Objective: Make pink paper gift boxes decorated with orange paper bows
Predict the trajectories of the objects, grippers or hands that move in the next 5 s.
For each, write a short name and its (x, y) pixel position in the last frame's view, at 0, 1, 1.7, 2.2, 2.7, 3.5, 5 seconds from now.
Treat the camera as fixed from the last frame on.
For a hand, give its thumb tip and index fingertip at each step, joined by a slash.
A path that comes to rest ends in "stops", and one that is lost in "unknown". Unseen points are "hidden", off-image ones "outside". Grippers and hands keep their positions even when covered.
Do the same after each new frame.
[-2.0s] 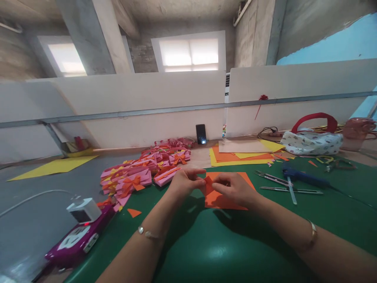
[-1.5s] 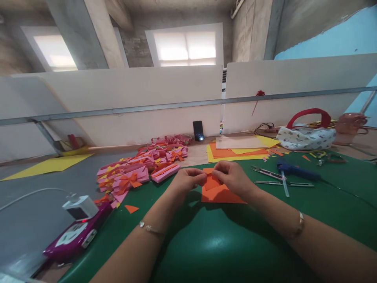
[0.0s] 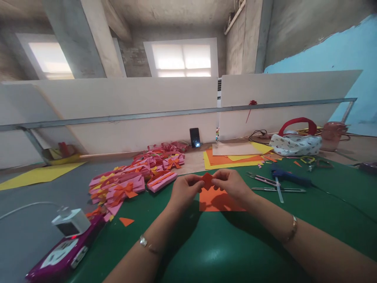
small folded orange paper: (207, 182) (205, 184) (198, 181) (197, 180) (194, 177) (189, 173) (190, 175)
slim dark green utility knife: (279, 189) (279, 189) (279, 189) (279, 189) (256, 197) (206, 175) (257, 197)
pink and grey utility knife: (264, 180) (264, 180) (264, 180) (280, 185) (253, 186) hidden (261, 182)
blue hot glue gun with glue stick: (286, 176) (286, 176) (282, 173) (297, 172) stops
right hand: (212, 183)/(211, 184) (209, 185)/(207, 179) (282, 183)/(275, 179) (290, 186)/(280, 187) (262, 191)/(259, 194) (203, 177)/(204, 186) unknown

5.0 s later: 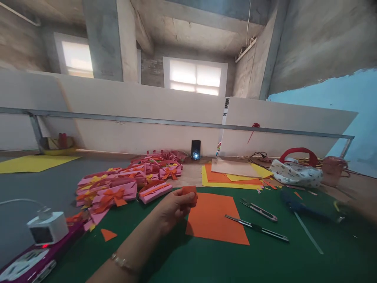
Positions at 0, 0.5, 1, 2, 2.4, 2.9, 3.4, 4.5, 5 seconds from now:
small folded orange paper: (188, 192) (186, 189) (184, 187) (193, 194) (194, 195) (186, 188) (184, 185) (187, 188) (186, 188)
red-handled scissors: hidden hidden (275, 156) (209, 194) (211, 192) (213, 192) (205, 199) (206, 204) (205, 204)

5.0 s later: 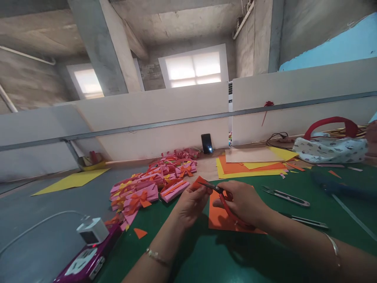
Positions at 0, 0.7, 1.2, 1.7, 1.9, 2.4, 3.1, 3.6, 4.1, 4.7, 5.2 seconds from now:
small folded orange paper: (200, 184) (200, 184) (199, 181) (200, 184) (200, 184) (202, 181) (205, 187) (205, 187) (207, 189) (212, 187) (213, 185)
red-handled scissors: (222, 197) (223, 197) (224, 194) (226, 194) (227, 193) (230, 191) (228, 194) (228, 193) (227, 194) (228, 182) (229, 181)
left hand: (211, 187)/(207, 184) (210, 187)/(205, 184) (209, 185)/(205, 181) (210, 190)/(208, 188) (210, 190)/(207, 189) (206, 183)/(204, 186) (209, 185)/(207, 188) (208, 185)/(206, 189) (210, 187)/(206, 195) (214, 186)/(214, 192) (216, 188)/(214, 185)
right hand: (213, 201)/(222, 200) (213, 200)/(223, 198) (214, 196)/(226, 197) (216, 198)/(226, 196) (217, 199)/(227, 196) (218, 195)/(231, 195) (217, 198)/(226, 197) (216, 197)/(229, 197) (216, 199)/(228, 199) (214, 199)/(218, 187) (221, 195)/(219, 183)

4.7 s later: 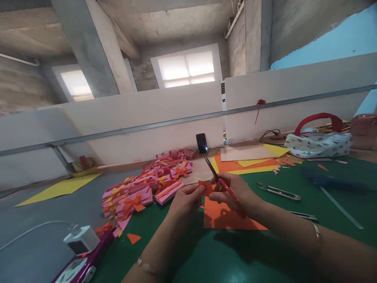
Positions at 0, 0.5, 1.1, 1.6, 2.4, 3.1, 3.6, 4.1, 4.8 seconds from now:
small folded orange paper: (206, 187) (206, 185) (191, 183) (194, 185) (198, 188) (198, 188) (198, 187) (199, 189) (201, 193)
red-handled scissors: (221, 181) (222, 180) (218, 190) (215, 194) (217, 196) (218, 196) (219, 194) (221, 194) (223, 186)
left hand: (207, 186)/(208, 192) (209, 188)/(208, 185) (201, 186)/(196, 185) unknown
right hand: (207, 199)/(211, 186) (214, 194)/(212, 183) (207, 201)/(213, 192) (204, 204)/(214, 199) (206, 200)/(211, 195) (207, 198)/(216, 197) (208, 196)/(219, 194) (211, 200)/(221, 194) (213, 191)/(225, 188)

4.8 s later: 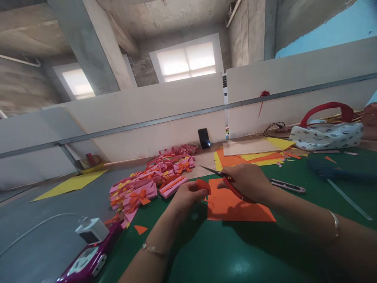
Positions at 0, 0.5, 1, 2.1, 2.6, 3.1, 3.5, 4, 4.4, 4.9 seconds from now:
small folded orange paper: (203, 186) (212, 189) (214, 186) (203, 184) (201, 183) (202, 184) (202, 184) (202, 184) (202, 184) (202, 187)
red-handled scissors: (226, 179) (223, 178) (226, 175) (223, 183) (220, 188) (220, 189) (220, 189) (221, 189) (221, 189) (229, 175)
left hand: (210, 192)/(209, 191) (221, 201)/(218, 195) (217, 191)/(214, 192) (207, 179)/(204, 182) (204, 179)/(199, 181) (205, 179)/(199, 184) (205, 179)/(200, 182) (205, 179)/(199, 183) (204, 179)/(199, 182) (207, 181)/(202, 184)
right hand: (215, 184)/(228, 181) (217, 192)/(214, 182) (221, 188)/(216, 180) (211, 192)/(217, 190) (211, 197)/(225, 198) (208, 198)/(223, 199) (208, 193)/(222, 199) (209, 195)/(224, 199) (208, 193)/(223, 200) (214, 182)/(224, 186)

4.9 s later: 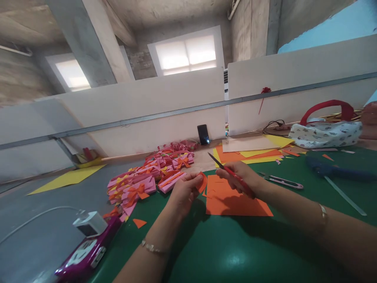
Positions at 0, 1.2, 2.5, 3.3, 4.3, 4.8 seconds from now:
small folded orange paper: (202, 182) (208, 179) (197, 175) (198, 177) (201, 181) (204, 182)
red-handled scissors: (229, 171) (227, 167) (224, 184) (224, 185) (223, 188) (224, 181)
left hand: (207, 177)/(202, 179) (217, 182)/(215, 181) (209, 179)/(200, 171) (210, 181)/(202, 172) (215, 186)/(207, 177) (215, 186)/(208, 177)
right hand: (214, 177)/(223, 182) (216, 181)/(217, 171) (213, 195)/(217, 196) (211, 195)/(217, 195) (211, 195)/(219, 198) (217, 188)/(220, 191)

